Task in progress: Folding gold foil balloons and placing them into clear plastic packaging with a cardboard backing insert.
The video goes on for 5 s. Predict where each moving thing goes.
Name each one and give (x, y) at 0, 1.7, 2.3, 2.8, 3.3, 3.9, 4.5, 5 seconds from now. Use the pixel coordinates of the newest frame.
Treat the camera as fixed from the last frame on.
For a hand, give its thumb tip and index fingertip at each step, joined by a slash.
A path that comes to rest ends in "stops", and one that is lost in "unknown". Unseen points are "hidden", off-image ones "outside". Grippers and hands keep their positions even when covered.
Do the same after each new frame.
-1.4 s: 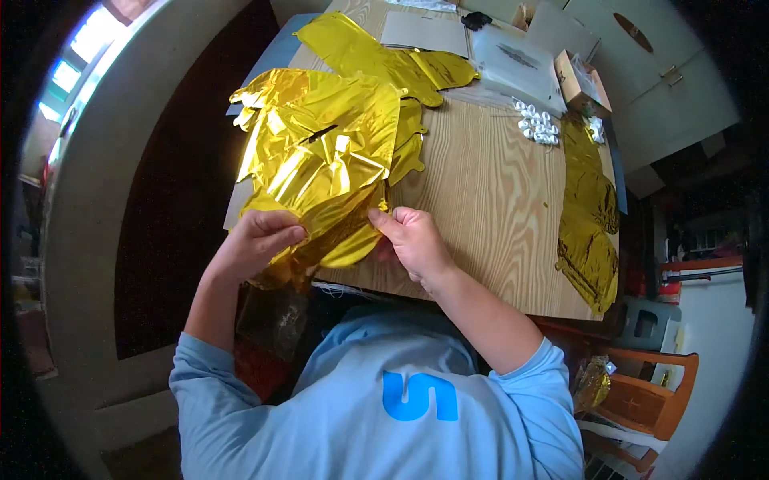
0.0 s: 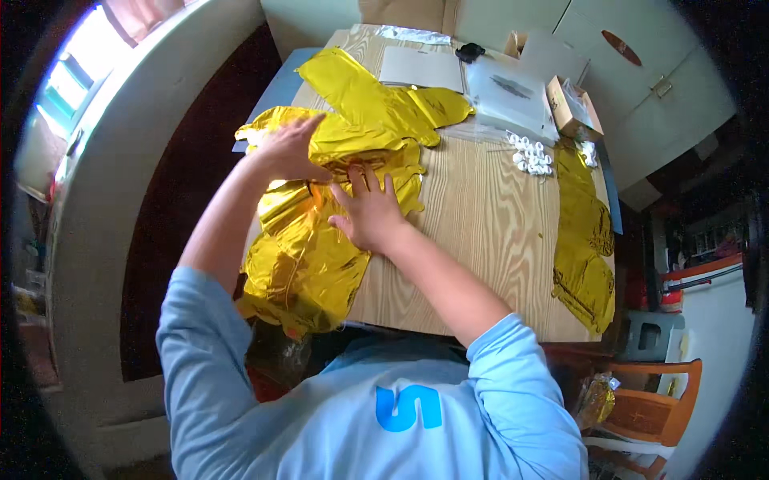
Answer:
gold foil letter A balloon: hidden (471, 193) (497, 251) (418, 252) stops
narrow gold foil balloon: (582, 234) (582, 234) (582, 234) (585, 228) (631, 237) (647, 237) (483, 235) (478, 233)
stack of crinkled gold foil balloons: (306, 228) (303, 184) stops
left hand: (321, 177)/(315, 119) (374, 172)/(371, 165) (457, 248)/(469, 207) (512, 231)/(517, 208) (566, 234)/(563, 191) (498, 217)/(503, 187) (427, 177)/(423, 160) (423, 139)/(415, 138)
right hand: (332, 220)/(335, 183) (528, 208)/(525, 209) (551, 223)/(558, 226) (564, 181)/(569, 189) (656, 244)/(659, 240) (656, 201)/(657, 195) (480, 172)/(489, 172) (455, 156)/(461, 134)

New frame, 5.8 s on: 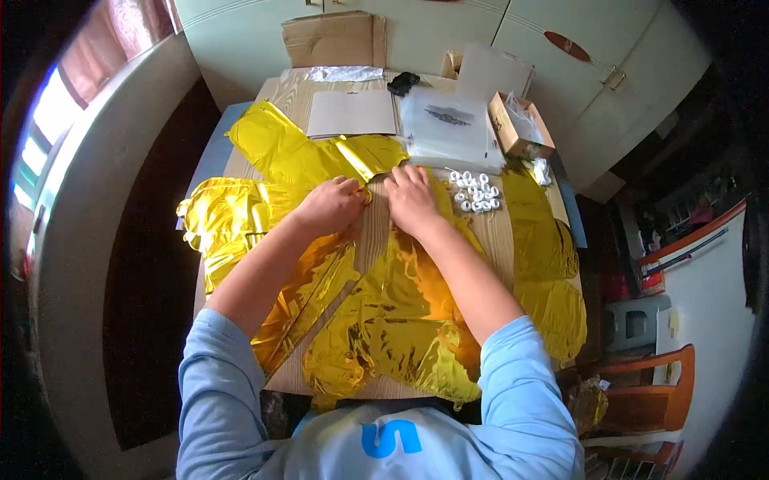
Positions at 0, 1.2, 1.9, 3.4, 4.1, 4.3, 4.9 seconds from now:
gold foil letter L balloon: (306, 156) (336, 133) (330, 149) (429, 262) (423, 283) (423, 278) (423, 275)
left hand: (355, 210)/(356, 205) (315, 117)/(319, 124) (351, 203)/(362, 190) (337, 181)/(330, 162) (413, 219)/(414, 200) (414, 194)/(410, 178) (392, 173)/(395, 165)
right hand: (390, 191)/(389, 183) (361, 205)/(366, 199) (348, 124)/(339, 118) (512, 337)/(511, 324) (476, 381)/(478, 372) (478, 384)/(480, 376) (477, 377)/(480, 371)

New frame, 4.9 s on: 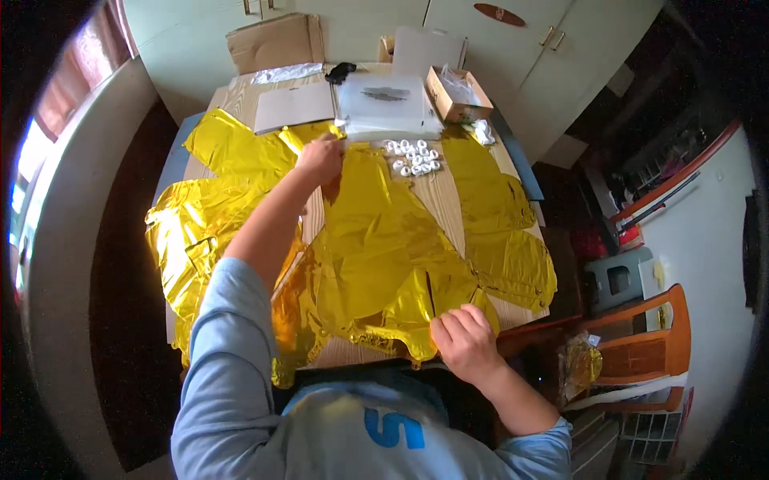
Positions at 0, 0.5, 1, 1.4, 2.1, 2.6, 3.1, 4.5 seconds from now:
gold foil letter L balloon: (379, 246) (378, 264) (384, 274) (386, 282) (381, 280) (381, 283) (380, 287) (373, 288)
left hand: (337, 154)/(340, 147) (338, 248)/(344, 222) (346, 253)/(356, 227) (347, 274)/(354, 245) (347, 283)/(356, 251) (357, 284)/(362, 250) (356, 306)/(363, 269) (378, 303)/(402, 284)
right hand: (439, 331)/(440, 324) (406, 350)/(408, 346) (431, 364)/(419, 363) (448, 353)/(444, 348) (449, 345)/(442, 344) (451, 343)/(442, 346) (446, 347)/(439, 346) (420, 335)/(418, 314)

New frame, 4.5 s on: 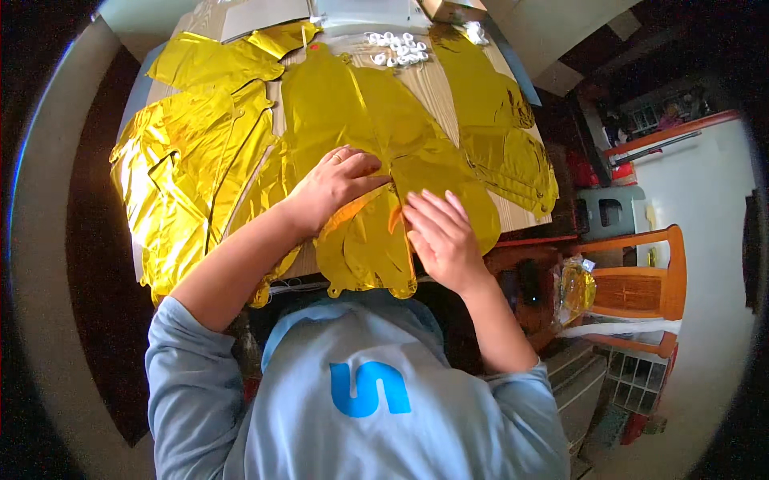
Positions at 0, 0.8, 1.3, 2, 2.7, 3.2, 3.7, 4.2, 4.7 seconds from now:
gold foil letter A balloon: (439, 180) (439, 180) (439, 180) (410, 158) (403, 157) (400, 163) (379, 173) (346, 185) (360, 179)
left hand: (362, 199)/(388, 176) (377, 215)/(399, 193) (375, 213)/(396, 194) (357, 168)/(365, 137) (364, 167)/(366, 138) (365, 166)/(370, 133) (292, 216)/(291, 174) (291, 233)/(282, 192) (309, 186)/(310, 156)
right hand: (412, 234)/(409, 208) (395, 249)/(391, 211) (413, 266)/(401, 245) (419, 139)/(422, 115) (386, 118)/(381, 116) (386, 149)/(374, 117) unknown

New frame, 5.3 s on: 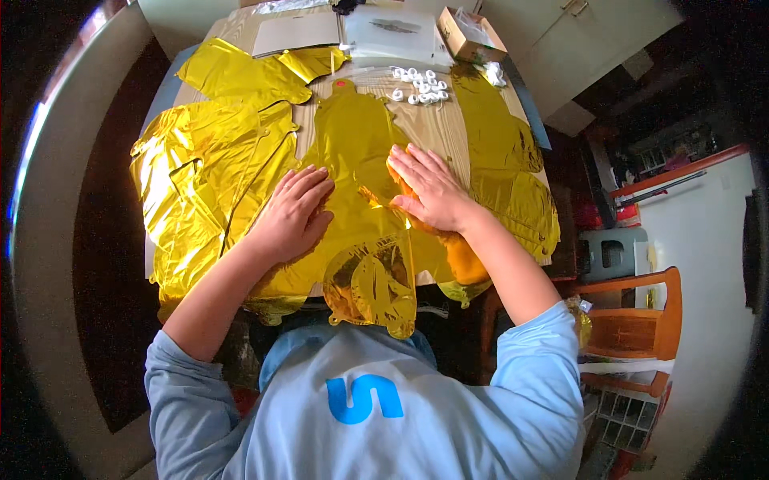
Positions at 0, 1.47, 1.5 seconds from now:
gold foil letter A balloon: (379, 210) (425, 218) (424, 219)
left hand: (326, 214)/(329, 182) (361, 252)/(369, 191) (361, 253)/(370, 192)
right hand: (397, 199)/(393, 157) (488, 277)/(478, 275) (483, 276)/(476, 273)

